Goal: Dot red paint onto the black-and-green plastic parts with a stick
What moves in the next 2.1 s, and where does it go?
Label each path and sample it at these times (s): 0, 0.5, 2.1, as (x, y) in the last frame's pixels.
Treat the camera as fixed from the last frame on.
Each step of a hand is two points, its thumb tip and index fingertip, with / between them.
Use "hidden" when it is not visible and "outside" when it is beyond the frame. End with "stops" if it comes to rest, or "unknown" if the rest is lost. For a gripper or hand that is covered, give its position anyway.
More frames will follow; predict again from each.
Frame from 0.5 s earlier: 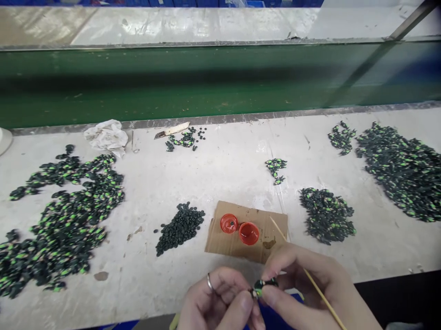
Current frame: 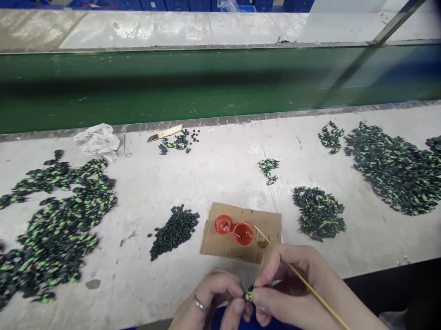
thin wooden stick: (303, 280) (307, 198) (309, 242)
black-and-green plastic part: (251, 295) (269, 187) (266, 184)
right hand: (246, 318)/(266, 299) (271, 187)/(275, 189) (283, 230)/(283, 232)

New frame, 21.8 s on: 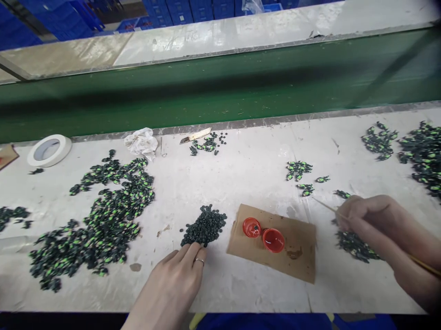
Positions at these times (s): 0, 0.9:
left hand: (181, 268)/(201, 262) (250, 285)/(258, 280)

